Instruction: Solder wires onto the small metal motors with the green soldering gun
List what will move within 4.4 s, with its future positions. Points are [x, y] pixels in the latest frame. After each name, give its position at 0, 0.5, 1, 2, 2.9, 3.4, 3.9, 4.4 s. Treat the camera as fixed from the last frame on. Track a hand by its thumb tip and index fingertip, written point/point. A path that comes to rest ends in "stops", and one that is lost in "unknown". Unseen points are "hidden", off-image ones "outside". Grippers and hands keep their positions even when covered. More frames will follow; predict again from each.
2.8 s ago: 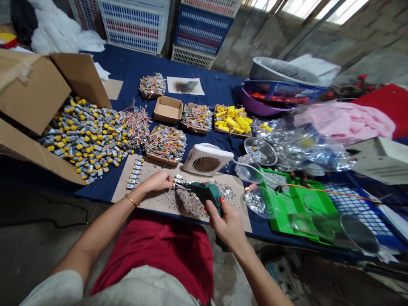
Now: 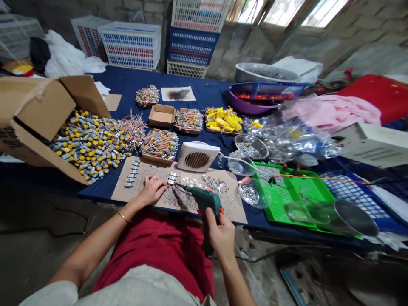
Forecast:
green soldering gun: [207, 201] [197, 201] [201, 202] [197, 201] [211, 210] [214, 210] [219, 213] [225, 210]
left hand: [165, 186]/[167, 187] [164, 184]/[165, 186] [163, 184]/[164, 186] [164, 183]/[165, 186] [164, 184]/[164, 186] [164, 184]/[164, 186] [164, 187]/[162, 185] [162, 177]/[162, 182]
right hand: [207, 208]/[209, 225] [197, 208]/[198, 219] [199, 210]/[200, 223] [196, 209]/[198, 221] [209, 218]/[206, 225] [211, 216]/[209, 228] [219, 220]/[213, 228] [224, 217]/[220, 221]

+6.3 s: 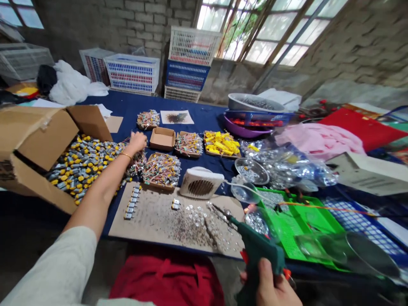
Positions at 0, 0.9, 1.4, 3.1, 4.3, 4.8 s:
green soldering gun: hidden [235, 248] [232, 246] hidden [251, 174] [251, 174]
white tissue: [407, 278] [407, 278] [407, 278] [407, 278] [403, 287] [346, 297]
thin wire lead: hidden [161, 226] hidden [173, 222] [169, 224] [167, 222]
left hand: [146, 141]/[146, 142] [153, 215]/[155, 214] [162, 214]/[161, 214] [165, 222]/[163, 221] [162, 225]/[159, 221] [159, 220]/[158, 216]

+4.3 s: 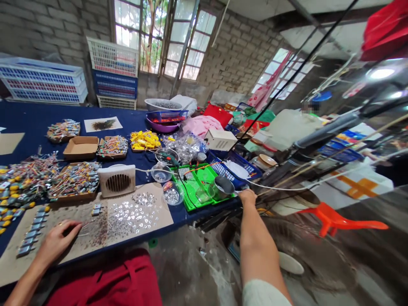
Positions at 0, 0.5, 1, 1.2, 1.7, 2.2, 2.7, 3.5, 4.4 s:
white tissue: [240, 193] [215, 211] [175, 241] [151, 259] [139, 267] [130, 266] [130, 274] [129, 270] [128, 289]
thin wire lead: [91, 223] [86, 222] [81, 226] [78, 228] stops
left hand: [82, 227]/[81, 225] [77, 223]/[78, 221] [87, 220]/[91, 215] [109, 237]/[115, 235] [135, 275]/[139, 269] [128, 252]/[128, 256] [132, 275]/[136, 256] [125, 276]/[119, 276] [114, 267]/[112, 270]

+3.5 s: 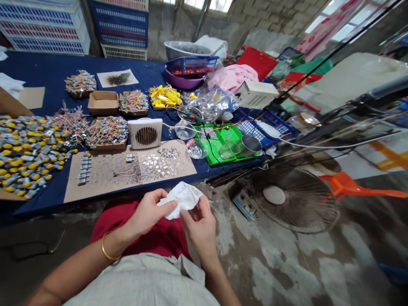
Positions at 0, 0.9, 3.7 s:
white tissue: [181, 199] [185, 210] [187, 230]
left hand: [178, 203]/[170, 204] [169, 196]/[165, 199] [187, 230]/[188, 212]
right hand: [186, 204]/[188, 192] [197, 206]/[194, 206] [204, 223]/[206, 190]

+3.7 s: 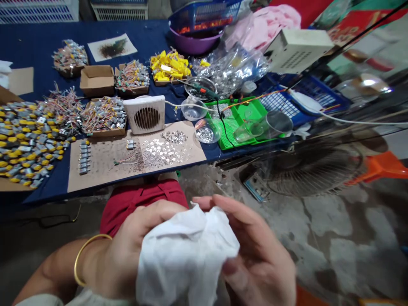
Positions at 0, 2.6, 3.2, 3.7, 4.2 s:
green soldering gun: [203, 88] [263, 50] [214, 161] [193, 160] [184, 161]
left hand: [188, 255]/[190, 225] [126, 146]/[127, 139] [123, 152]/[124, 152] [130, 155]/[130, 156] [123, 154]/[126, 153]
right hand: [212, 251]/[217, 199] [237, 70]/[243, 69] [200, 167]/[206, 159] [184, 168]/[185, 174] [177, 168]/[180, 173]

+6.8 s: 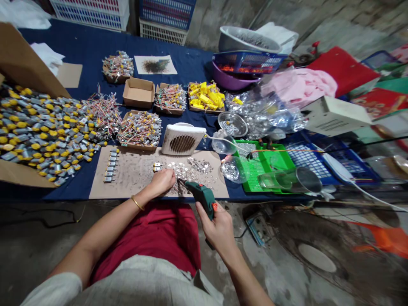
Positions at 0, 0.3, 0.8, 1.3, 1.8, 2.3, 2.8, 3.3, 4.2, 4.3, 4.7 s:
green soldering gun: [203, 196] [201, 196] [215, 206] [218, 209] [217, 209] [209, 204] [213, 203] [249, 227] [224, 218] stops
thin wire lead: [177, 179] [176, 178] [175, 178] [176, 179] [176, 179] [159, 183] [161, 184] [182, 207] [180, 205] stops
left hand: [172, 177]/[173, 179] [173, 176]/[173, 178] [172, 177]/[173, 180] [171, 177]/[173, 180] [172, 177]/[173, 180] [153, 184]/[156, 179] [157, 185]/[158, 186] [183, 192]/[181, 195] [185, 188]/[183, 193] stops
right hand: [198, 204]/[199, 207] [195, 203]/[197, 205] [211, 217]/[213, 223] [212, 218]/[213, 221] [212, 218]/[212, 220] [207, 210]/[203, 220] [209, 210]/[206, 217] [244, 233]/[237, 250] [219, 226]/[217, 233] [219, 225]/[217, 231] [217, 224]/[216, 227]

